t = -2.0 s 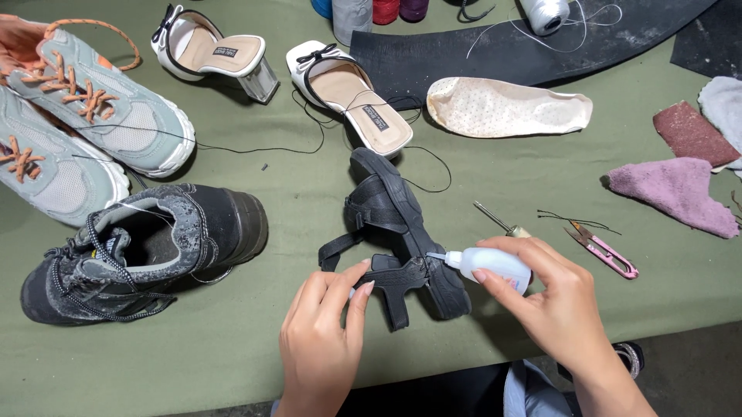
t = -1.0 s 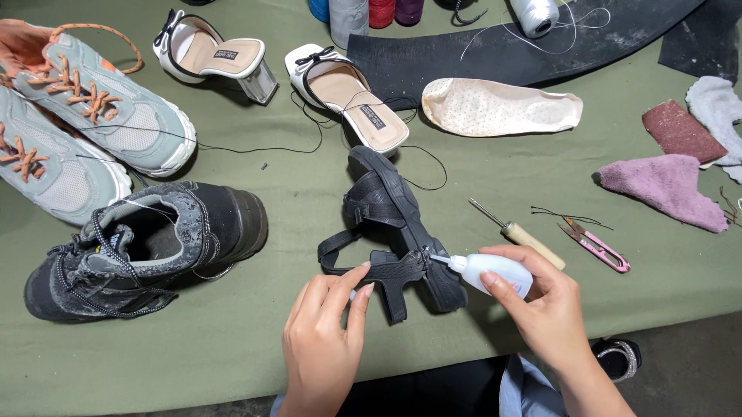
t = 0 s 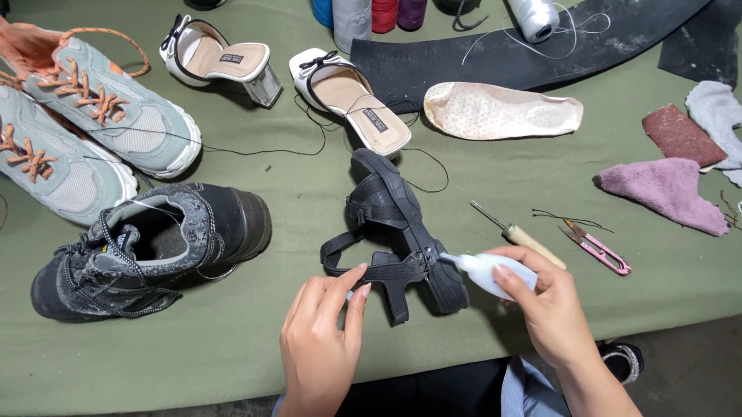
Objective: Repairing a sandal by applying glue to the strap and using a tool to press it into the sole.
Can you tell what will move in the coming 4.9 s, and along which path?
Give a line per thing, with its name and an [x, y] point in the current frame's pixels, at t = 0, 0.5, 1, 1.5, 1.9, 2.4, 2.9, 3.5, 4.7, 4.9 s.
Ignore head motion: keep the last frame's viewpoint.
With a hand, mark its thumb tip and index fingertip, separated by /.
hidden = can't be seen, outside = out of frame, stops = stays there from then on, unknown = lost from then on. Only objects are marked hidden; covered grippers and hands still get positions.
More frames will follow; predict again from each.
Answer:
small white glue bottle: [499, 275] [501, 284] [498, 282] [495, 284] [497, 273] [491, 272] [490, 260] [493, 257] [504, 260] [501, 258]
small translucent glue cap: [349, 295] [352, 295] [351, 297] [353, 299] [351, 298] [350, 299] [352, 272] [442, 231] [482, 245] [485, 245]
left hand: [360, 287]/[363, 270] [364, 288]/[365, 270] [364, 289]/[364, 272] [365, 291]/[365, 273] [363, 290]/[363, 273] [363, 289]/[363, 272] [359, 268]/[350, 264] [431, 221]/[426, 221] [481, 234]/[468, 237] [484, 232]/[471, 235]
right hand: [496, 269]/[484, 262] [492, 282]/[487, 271] [486, 284]/[486, 269] [480, 289]/[483, 273] [486, 269]/[480, 265] [477, 275]/[479, 264] [493, 258]/[480, 243] [496, 261]/[487, 235] [491, 269]/[500, 241] [491, 266]/[497, 238]

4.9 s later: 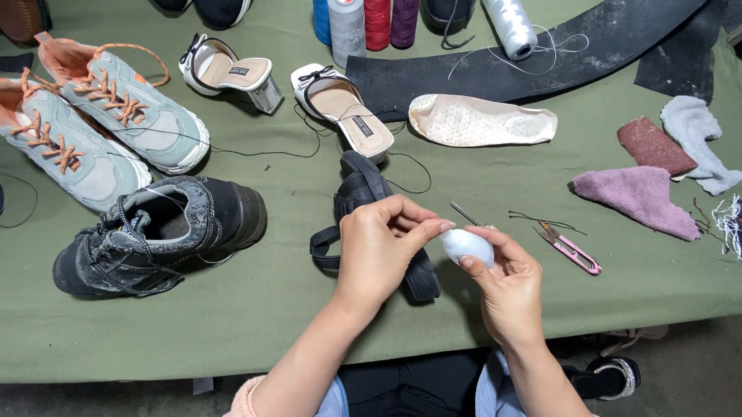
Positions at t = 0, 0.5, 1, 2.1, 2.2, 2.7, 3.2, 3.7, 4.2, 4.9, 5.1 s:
black sandal with loose buckle strap: [377, 197] [377, 197] [377, 197] [377, 197] [377, 197] [377, 197] [377, 197] [385, 204] [401, 159] stops
small white glue bottle: [467, 248] [466, 243] [485, 240] [581, 97] [577, 101] [570, 105] stops
small translucent glue cap: [442, 228] [448, 215] [457, 207] [601, 66] [597, 75] stops
left hand: [449, 222]/[439, 225] [452, 215]/[448, 205] [466, 214]/[463, 207] [334, 261]/[327, 242] [337, 262]/[331, 242] [338, 261]/[332, 244] [369, 263]/[359, 253] [381, 262]/[366, 242] [358, 230]/[335, 199] [388, 192]/[376, 189] [381, 196]/[378, 200]
right hand: [463, 258]/[470, 233] [462, 247]/[473, 224] [474, 245]/[496, 224] [576, 99]/[599, 93] [570, 105]/[594, 98] [623, 163]/[652, 135] [399, 314]/[434, 266] [446, 279]/[451, 262] [464, 237]/[457, 227] [460, 223]/[447, 218] [462, 223]/[449, 217]

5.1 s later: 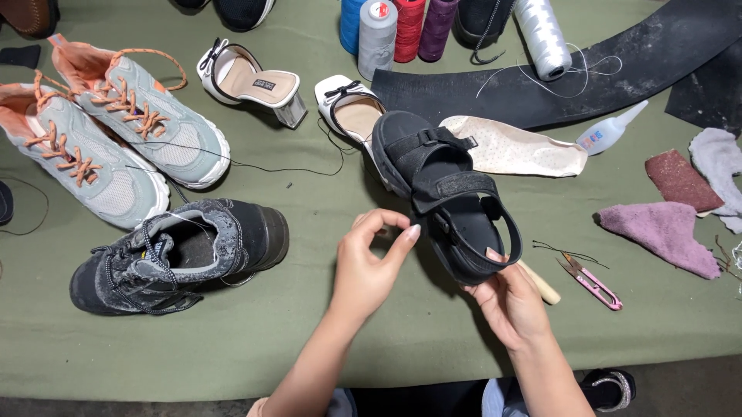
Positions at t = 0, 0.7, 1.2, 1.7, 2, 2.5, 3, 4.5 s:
black sandal with loose buckle strap: [444, 197] [456, 191] [424, 215] [423, 209] [418, 212] [430, 207] [439, 203] [433, 209]
left hand: [414, 230]/[410, 232] [405, 300]/[381, 259] [411, 248]/[405, 236] [396, 246]/[395, 243] [398, 245]/[395, 243] [387, 248]/[387, 241] [384, 246]/[398, 230] [398, 262]/[387, 259]
right hand: [488, 252]/[474, 243] [502, 257]/[493, 258] [483, 265]/[473, 272] [475, 265]/[464, 266] [470, 266]/[461, 267] [470, 276]/[471, 254] [471, 274]/[479, 262] [463, 278]/[468, 263]

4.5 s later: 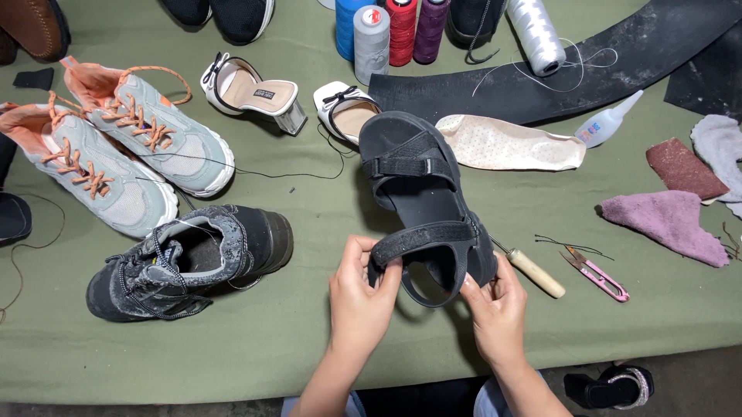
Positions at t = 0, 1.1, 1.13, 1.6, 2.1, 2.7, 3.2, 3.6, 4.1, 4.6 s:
black sandal with loose buckle strap: [427, 206] [459, 197] [461, 196] [456, 172] [423, 194] [403, 201] [427, 199] [454, 190] [462, 192] [426, 234]
left hand: [396, 259]/[385, 257] [512, 342]/[483, 276] [507, 337]/[479, 273] [425, 232]/[386, 183] [367, 174]/[329, 139] [349, 182]/[344, 176] [342, 217]/[327, 194] [348, 247]/[340, 230] [365, 261]/[362, 242] [374, 232]/[355, 200]
right hand: [462, 273]/[466, 259] [485, 262]/[468, 262] [486, 259]/[471, 263] [478, 237]/[436, 233] [467, 245]/[443, 239] [463, 246]/[462, 226] [474, 246]/[489, 220] [517, 244]/[531, 224] [540, 246]/[547, 225] [502, 256]/[495, 243]

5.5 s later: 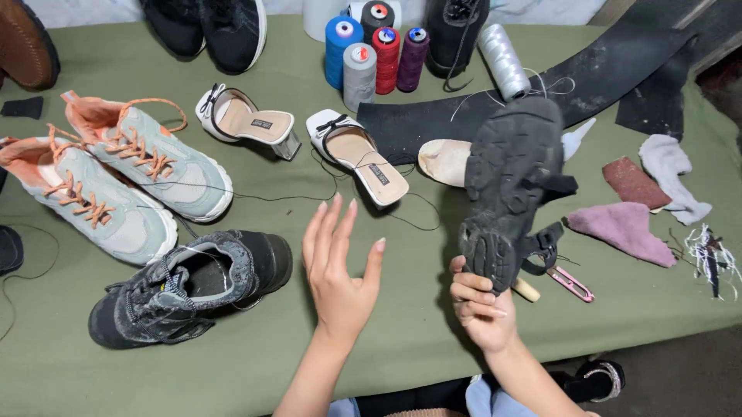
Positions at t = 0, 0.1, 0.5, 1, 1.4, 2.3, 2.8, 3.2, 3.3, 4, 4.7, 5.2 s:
black sandal with loose buckle strap: [512, 195] [536, 202] [529, 207] [553, 199] [602, 209] [698, 229] outside outside outside [636, 415] stops
left hand: [375, 239]/[352, 206] [382, 247]/[363, 219] [385, 252]/[374, 229] [388, 253]/[379, 231] [394, 254]/[383, 234] [390, 259]/[380, 239] [456, 311]/[440, 279] [490, 328]/[477, 297] [487, 324]/[473, 293] [483, 321]/[468, 293] [483, 321]/[468, 293] [485, 325]/[473, 298]
right hand: [481, 273]/[463, 260] [479, 287]/[462, 261] [475, 313]/[448, 273] [490, 309]/[464, 268] [521, 298]/[502, 268] [719, 328]/outside outside outside outside outside outside outside

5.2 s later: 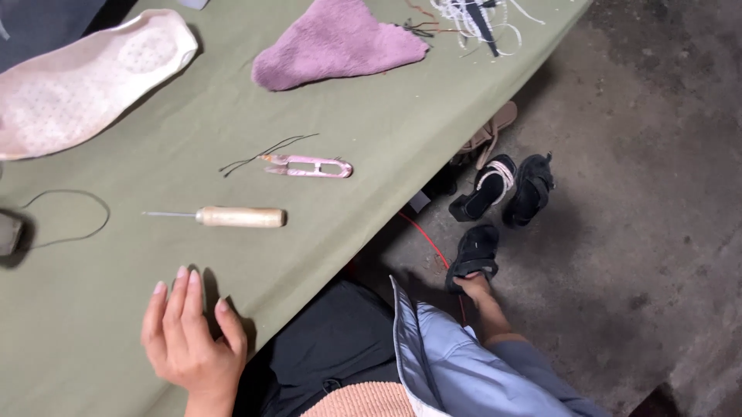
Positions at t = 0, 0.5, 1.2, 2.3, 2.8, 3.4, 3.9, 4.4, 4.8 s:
black sandal with worn, scuffed sole: [473, 257] [503, 264] [571, 141] [108, 403] outside outside [89, 402] [83, 400] outside
left hand: [216, 305]/[192, 276] [216, 302]/[185, 281] [179, 341]/[133, 324] outside outside outside outside outside outside
right hand: [452, 278]/[466, 276] [516, 254]/[518, 252] [705, 177]/[682, 158] outside outside outside/[149, 397] [238, 373]/[233, 346] [207, 397]/[187, 337] [16, 323]/[18, 326]

